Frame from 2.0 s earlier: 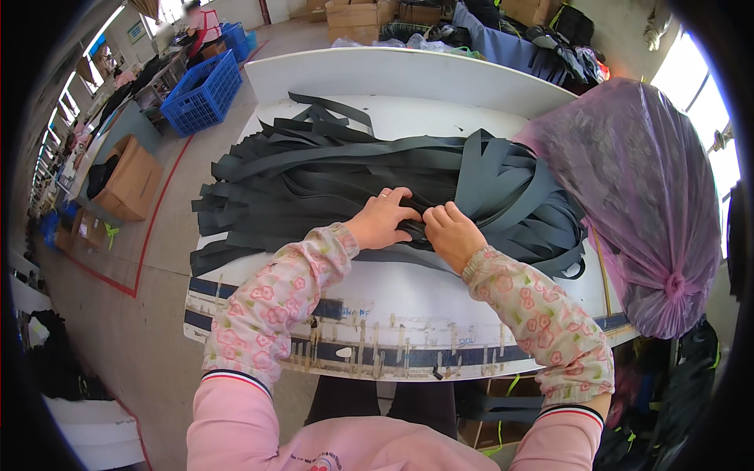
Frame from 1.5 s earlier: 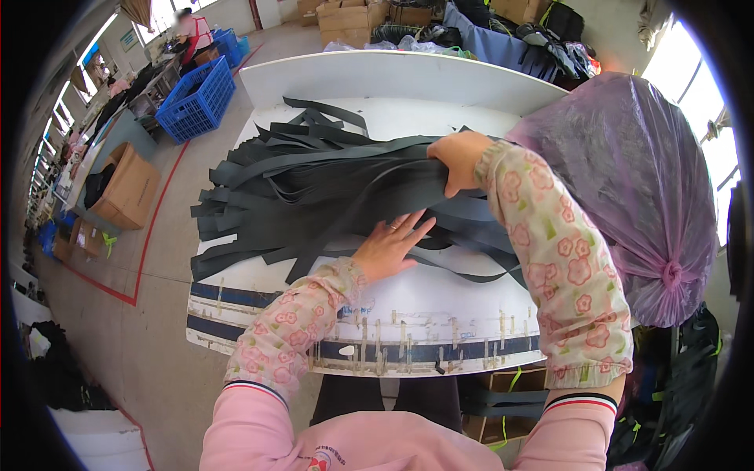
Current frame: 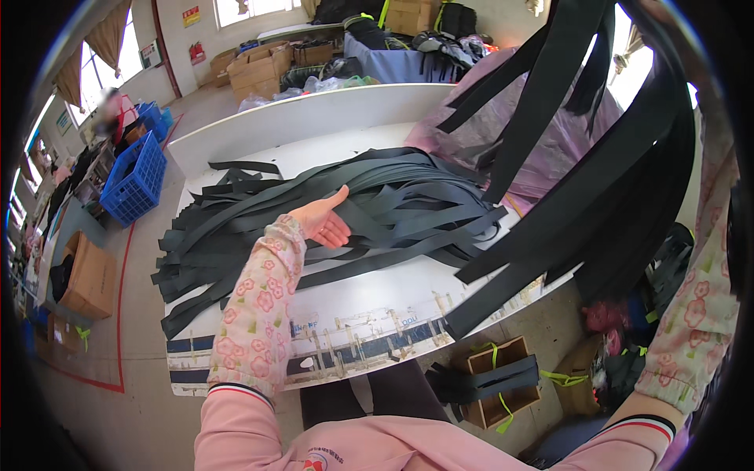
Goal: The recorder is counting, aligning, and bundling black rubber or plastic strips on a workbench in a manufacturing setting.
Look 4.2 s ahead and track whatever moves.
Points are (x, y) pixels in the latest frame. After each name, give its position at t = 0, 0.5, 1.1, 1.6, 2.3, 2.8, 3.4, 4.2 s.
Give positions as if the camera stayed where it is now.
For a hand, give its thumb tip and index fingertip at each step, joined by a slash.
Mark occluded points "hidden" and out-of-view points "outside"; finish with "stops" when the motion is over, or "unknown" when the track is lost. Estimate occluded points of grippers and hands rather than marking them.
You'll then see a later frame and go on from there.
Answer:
bundle of dark strips: hidden (616, 293) (566, 412) (552, 405) (545, 402) (542, 397) (560, 391) (535, 371)
left hand: (346, 190)/(345, 235) (564, 367)/(608, 240) (518, 403)/(546, 347) (532, 397)/(577, 378) (537, 396)/(564, 375) (528, 397)/(563, 379) (515, 391)/(546, 370) (528, 365)/(541, 357)

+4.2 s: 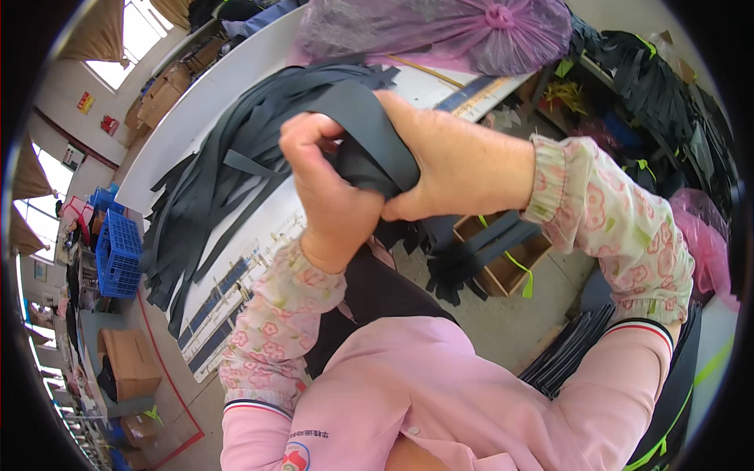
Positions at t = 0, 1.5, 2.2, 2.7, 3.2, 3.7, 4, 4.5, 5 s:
bundle of dark strips: (371, 147) (408, 187) (269, 371) (252, 372) (203, 358) (205, 346) (202, 352) (194, 338) (197, 339)
left hand: (387, 155)/(344, 121) (341, 288)/(328, 238) (267, 380)/(254, 367) (249, 387)/(258, 352) (193, 387)/(188, 342) (215, 361)/(215, 339) (190, 371)/(190, 343) (180, 361)/(185, 332) (193, 361)/(188, 336)
right hand: (397, 205)/(372, 117) (615, 82)/outside (286, 379)/(262, 356) (268, 376)/(258, 361) (248, 374)/(234, 352) (234, 368)/(239, 359) (251, 374)/(239, 350) (263, 374)/(245, 343) (265, 375)/(239, 340)

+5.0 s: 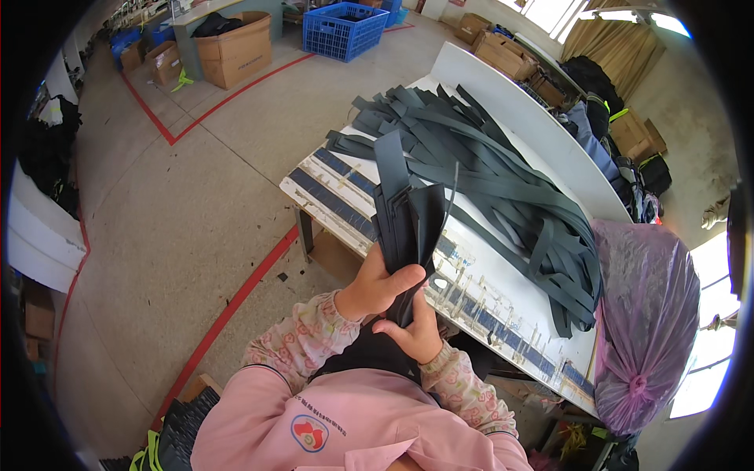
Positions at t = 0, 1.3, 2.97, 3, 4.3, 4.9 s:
bundle of dark strips: (409, 241) (407, 238) (432, 276) (429, 274) (429, 276) (423, 279)
left hand: (416, 270)/(429, 243) (419, 279)/(446, 251) (441, 308)/(480, 280) (441, 306)/(478, 279) (431, 292)/(469, 280) (429, 294)/(460, 284)
right hand: (373, 326)/(400, 281) (376, 332)/(404, 282) (476, 265)/(467, 232) (475, 263)/(467, 231) (461, 280)/(454, 235) (455, 292)/(446, 247)

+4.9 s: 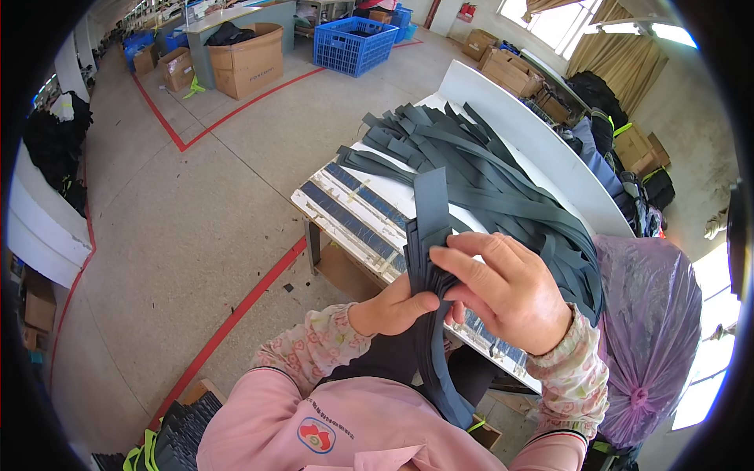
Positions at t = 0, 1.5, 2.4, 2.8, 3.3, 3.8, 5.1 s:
bundle of dark strips: (429, 288) (446, 300) (452, 320) (479, 316) (482, 308) (476, 306) (480, 325)
left hand: (435, 302)/(463, 294) (438, 311)/(482, 288) (426, 282)/(491, 284) (459, 294)/(518, 279) (462, 279)/(524, 283) (474, 294)/(515, 300) (471, 315)/(519, 314)
right hand: (459, 300)/(451, 258) (502, 281)/(505, 247) (559, 308)/(568, 271) (529, 306)/(530, 271) (512, 299)/(507, 267) (506, 307)/(506, 267) (524, 314)/(516, 265)

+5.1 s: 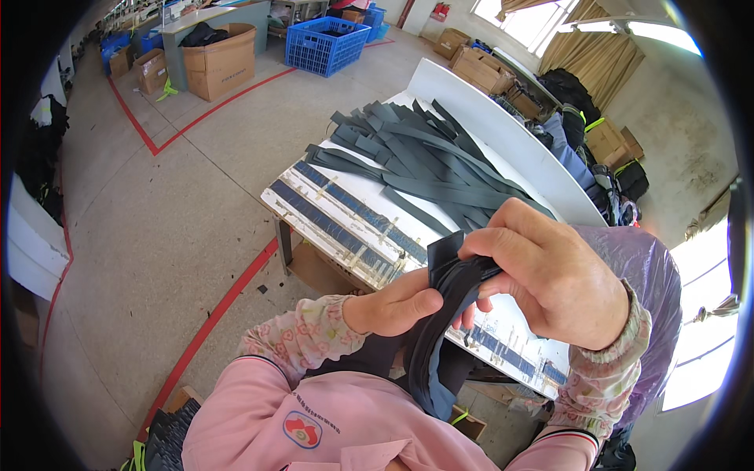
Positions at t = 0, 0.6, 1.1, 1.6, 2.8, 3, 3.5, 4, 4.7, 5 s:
bundle of dark strips: (445, 306) (443, 304) (439, 304) (439, 310) (434, 305) (436, 303) (453, 314) (451, 332) (446, 326) (442, 324)
left hand: (435, 296)/(486, 296) (424, 273)/(482, 296) (425, 279)/(476, 280) (436, 302)/(474, 298) (413, 234)/(460, 195) (410, 242)/(475, 218) (450, 290)/(490, 295) (459, 359)/(491, 324) (459, 351)/(486, 321) (451, 353)/(476, 321)
right hand: (488, 293)/(475, 244) (471, 301)/(471, 261) (474, 303)/(462, 263) (474, 307)/(463, 260) (459, 301)/(442, 241) (466, 296)/(459, 256) (490, 306)/(475, 262) (478, 341)/(440, 266) (493, 349)/(451, 262) (475, 351)/(432, 279)

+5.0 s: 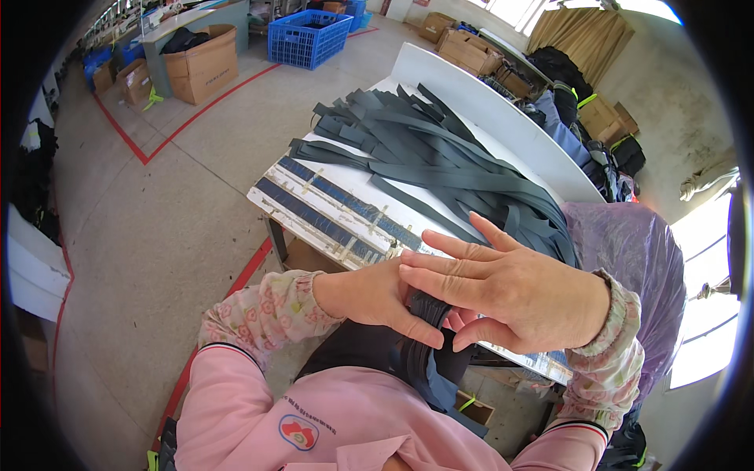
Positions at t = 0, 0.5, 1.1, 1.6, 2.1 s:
bundle of dark strips: (426, 320) (431, 333) (428, 329) (455, 328) (515, 335)
small white chalk piece: hidden hidden (410, 277) (406, 274) (438, 269)
left hand: (438, 350)/(464, 314) (433, 345)/(466, 303) (416, 272)/(408, 269) (446, 262)/(437, 257) (533, 257)/(528, 260)
right hand: (463, 347)/(409, 273) (446, 318)/(419, 272) (408, 281)/(410, 266) (409, 274)/(411, 272) (432, 270)/(436, 260)

